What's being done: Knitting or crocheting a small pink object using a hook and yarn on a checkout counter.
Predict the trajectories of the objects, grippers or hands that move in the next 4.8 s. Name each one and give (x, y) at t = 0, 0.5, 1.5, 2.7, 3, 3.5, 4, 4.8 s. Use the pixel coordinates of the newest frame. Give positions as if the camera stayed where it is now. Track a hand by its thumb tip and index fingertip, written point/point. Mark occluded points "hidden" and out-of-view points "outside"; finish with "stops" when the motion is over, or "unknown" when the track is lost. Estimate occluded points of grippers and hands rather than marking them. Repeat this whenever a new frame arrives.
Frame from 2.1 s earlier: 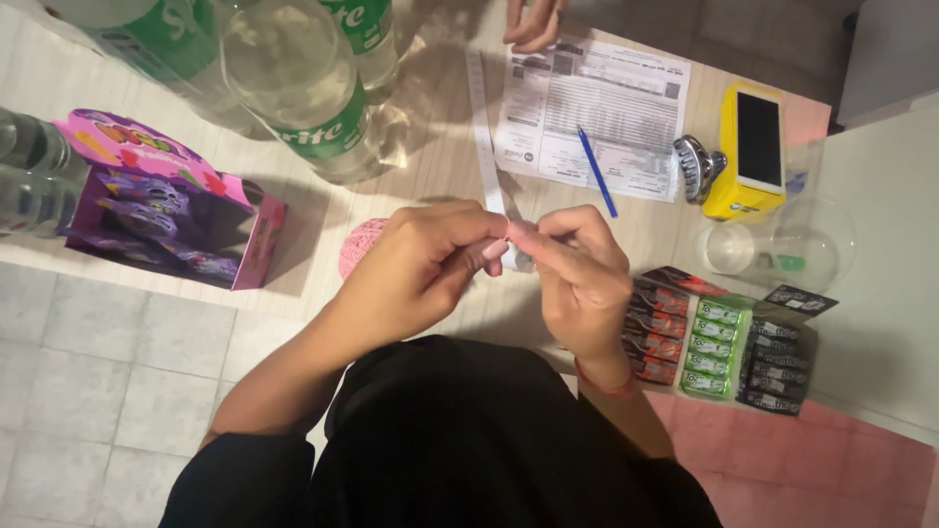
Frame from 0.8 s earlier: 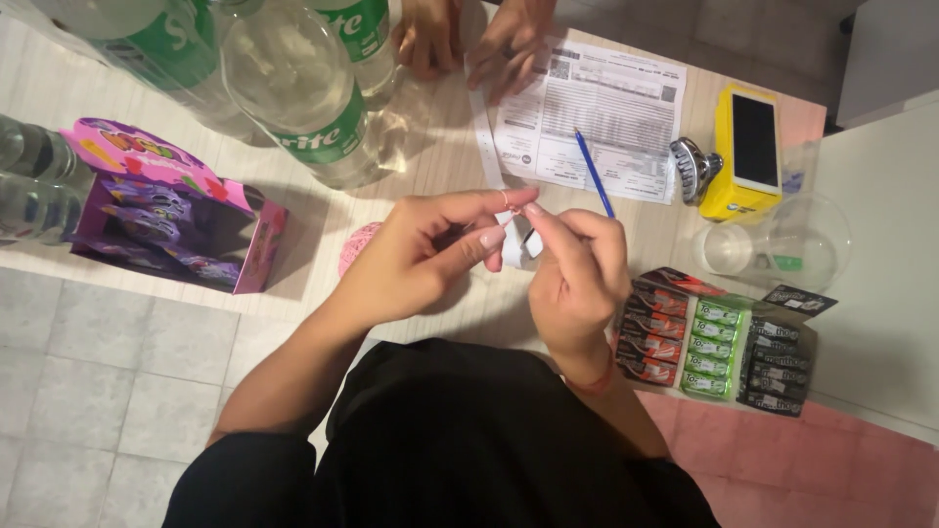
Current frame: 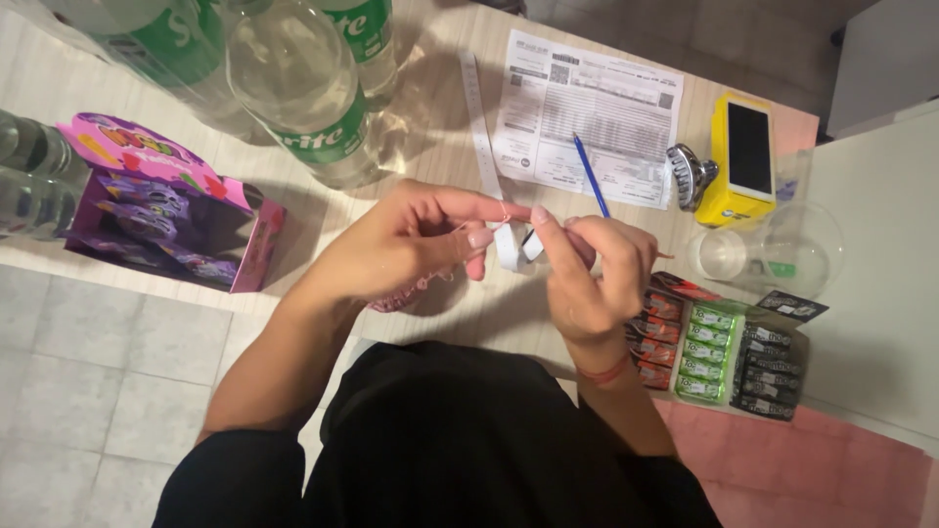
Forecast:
thin metal crochet hook: (560, 230) (565, 231) (516, 237) (525, 226) (538, 215) (542, 214) (535, 221) (519, 241)
left hand: (491, 238)/(527, 214) (478, 234)/(514, 231) (486, 239)/(498, 267) (489, 230)/(524, 199) (480, 232)/(521, 203) (481, 227)/(523, 212) (481, 229)/(516, 226) (484, 235)/(507, 245)
right hand: (568, 219)/(538, 216) (569, 223)/(525, 221) (530, 238)/(506, 217) (541, 228)/(529, 205) (577, 210)/(541, 200) (563, 208)/(548, 208) (582, 189)/(536, 209) (539, 231)/(513, 210)

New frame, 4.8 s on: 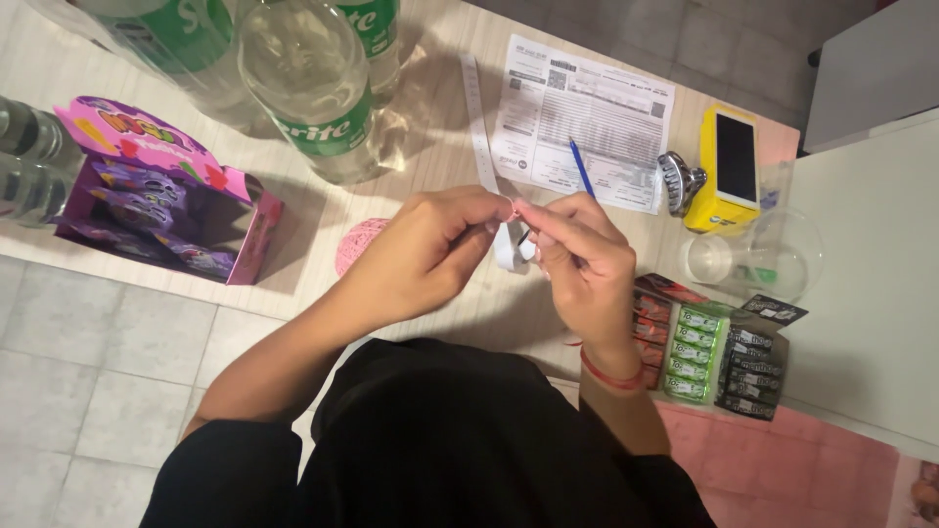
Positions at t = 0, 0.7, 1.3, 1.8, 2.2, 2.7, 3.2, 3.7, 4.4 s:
thin metal crochet hook: (525, 235) (528, 212) (535, 211) (544, 194) (547, 195) (573, 224) (575, 223) (581, 221) (587, 229)
small pink crochet piece: (505, 219) (508, 210) (511, 203) (513, 198) (508, 202) (493, 226) (493, 222) (497, 218) (509, 229)
left hand: (494, 227)/(516, 237) (471, 201)/(515, 159) (490, 225)/(532, 184) (495, 216)/(532, 188) (494, 215)/(535, 188) (466, 229)/(511, 229) (474, 231)/(522, 219) (476, 226)/(528, 216) (482, 234)/(530, 233)
right hand: (545, 225)/(521, 204) (538, 222)/(522, 196) (553, 212)/(540, 187) (576, 199)/(549, 181) (580, 197)/(552, 183) (563, 210)/(540, 218) (574, 213)/(545, 212) (578, 221)/(551, 210) (602, 224)/(563, 222)

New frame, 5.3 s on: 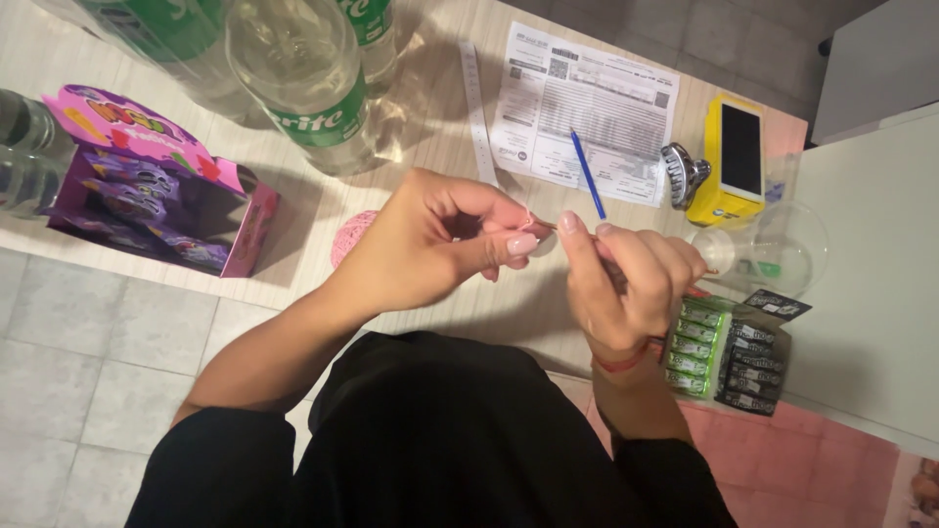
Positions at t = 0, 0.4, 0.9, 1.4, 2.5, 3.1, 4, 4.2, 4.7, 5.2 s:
thin metal crochet hook: (590, 238) (593, 244) (549, 236) (568, 238) (531, 237) (530, 219) (539, 221) (533, 217) (533, 217) (533, 204)
small pink crochet piece: (527, 226) (528, 234) (522, 237) (519, 246) (521, 226) (520, 218) (519, 207) (521, 210) (521, 210) hidden
left hand: (540, 251)/(542, 241) (532, 247)/(532, 249) (528, 240)/(526, 259) (523, 255)/(524, 274) (513, 222)/(525, 224) (493, 196)/(527, 164) (484, 198)/(523, 177) (489, 203)/(526, 184) (491, 203)/(530, 187) (493, 179)/(519, 152)
right hand: (585, 224)/(561, 223) (574, 232)/(571, 235) (570, 226)/(553, 231) (599, 213)/(544, 237) (548, 238)/(532, 226) (544, 226)/(532, 216) (561, 230)/(555, 204) (554, 224)/(539, 207) (555, 228)/(540, 209) (559, 215)/(544, 199)

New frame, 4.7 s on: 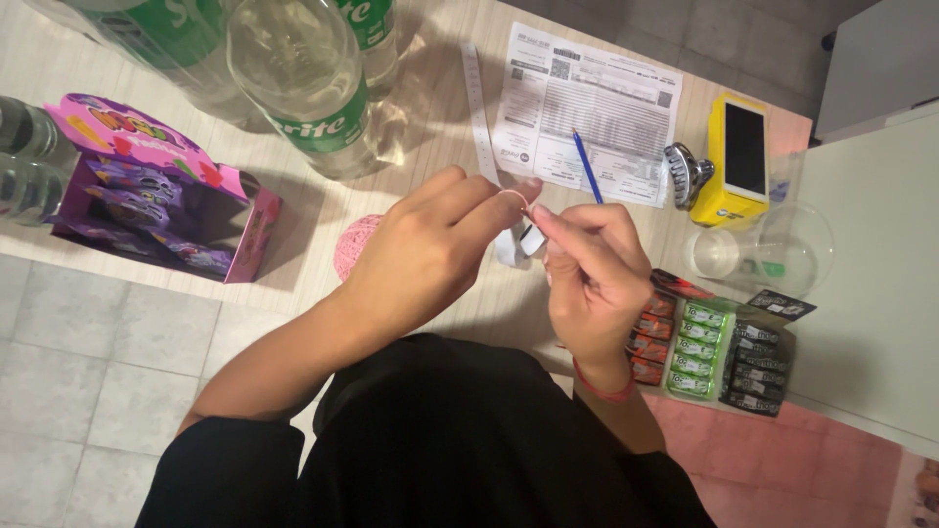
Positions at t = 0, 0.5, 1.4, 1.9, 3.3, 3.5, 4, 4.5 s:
thin metal crochet hook: (534, 220) (534, 206) (547, 213) (542, 221) (549, 231) (546, 236) (536, 247) (545, 244)
small pink crochet piece: (522, 213) hidden hidden (531, 203) (530, 232) (525, 236) (523, 247) (534, 234)
left hand: (492, 206)/(531, 190) (494, 182)/(520, 155) (507, 194)/(534, 159) (527, 211)/(539, 192) (521, 217)/(513, 256) (521, 224)/(495, 257) (519, 232)/(511, 268) (521, 231)/(539, 241)
right hand: (557, 231)/(541, 211) (560, 218)/(545, 201) (555, 220)/(549, 189) (549, 219)/(547, 199) (610, 216)/(561, 226) (589, 217)/(556, 226) (563, 230)/(546, 233) (559, 248)/(545, 228)

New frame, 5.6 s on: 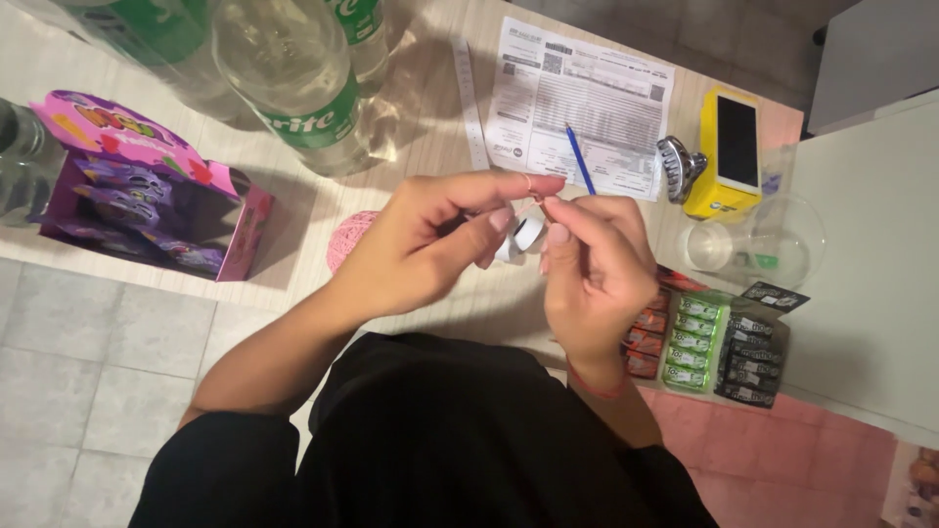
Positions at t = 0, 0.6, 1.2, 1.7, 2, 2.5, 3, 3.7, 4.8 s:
thin metal crochet hook: (544, 213) (545, 209) (533, 217) (525, 234) (521, 242) (529, 246) (532, 211) (537, 211) (540, 195)
small pink crochet piece: (524, 207) (503, 210) (490, 216) (487, 237) (492, 244) (505, 225) (513, 211) (525, 191) (513, 186)
left hand: (509, 219)/(553, 186) (492, 217)/(535, 201) (473, 211)/(521, 225) (466, 222)/(502, 250) (474, 238)/(503, 259) (479, 224)/(521, 221) (484, 201)/(524, 154) (515, 204)/(539, 179) (505, 192)/(518, 201)
right hand: (560, 219)/(549, 204) (591, 205)/(561, 202) (596, 203)/(538, 205) (585, 204)/(527, 222) (567, 213)/(520, 230) (540, 236)/(518, 220) (543, 230)/(535, 195) (547, 221)/(539, 194) (584, 192)/(558, 190)

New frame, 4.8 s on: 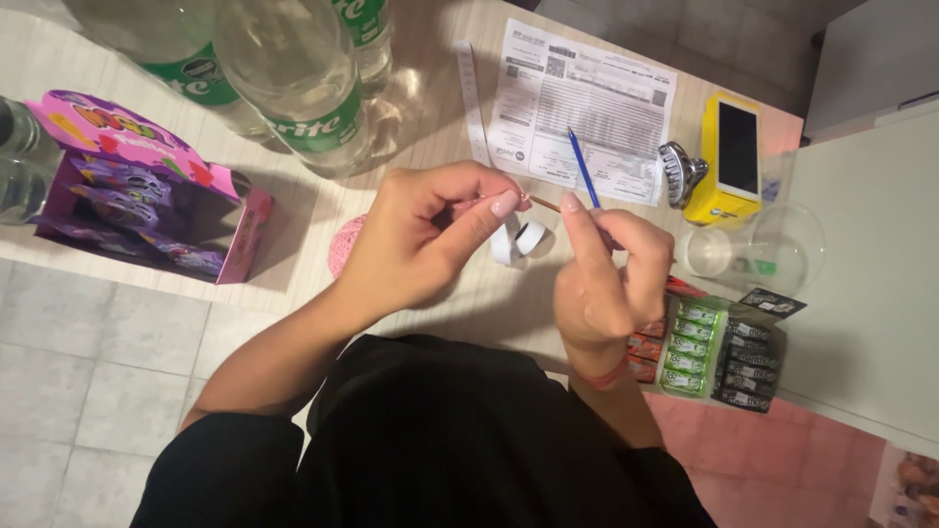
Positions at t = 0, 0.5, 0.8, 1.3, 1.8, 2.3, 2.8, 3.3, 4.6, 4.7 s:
thin metal crochet hook: (549, 205) (545, 212) (542, 219) (541, 237) (538, 250) (547, 248) (544, 238) (550, 221) stops
small pink crochet piece: (522, 197) (517, 210) (516, 216) (518, 240) (517, 252) (531, 242) (529, 221) hidden hidden hidden
left hand: (514, 203)/(527, 212) (510, 206)/(520, 229) (512, 208)/(511, 239) (515, 228)/(509, 258) (509, 244)/(503, 269) (525, 242)/(529, 260) (505, 232)/(545, 205) (488, 212)/(545, 174) (484, 187)/(542, 154) (492, 186)/(544, 154)
right hand: (593, 204)/(567, 201) (600, 202)/(557, 205) (606, 203)/(555, 210) (598, 208)/(547, 223) (576, 214)/(541, 234) (563, 238)/(539, 223) (558, 246)/(544, 222) (565, 231)/(561, 195) (557, 235)/(548, 204) (557, 234)/(550, 201)

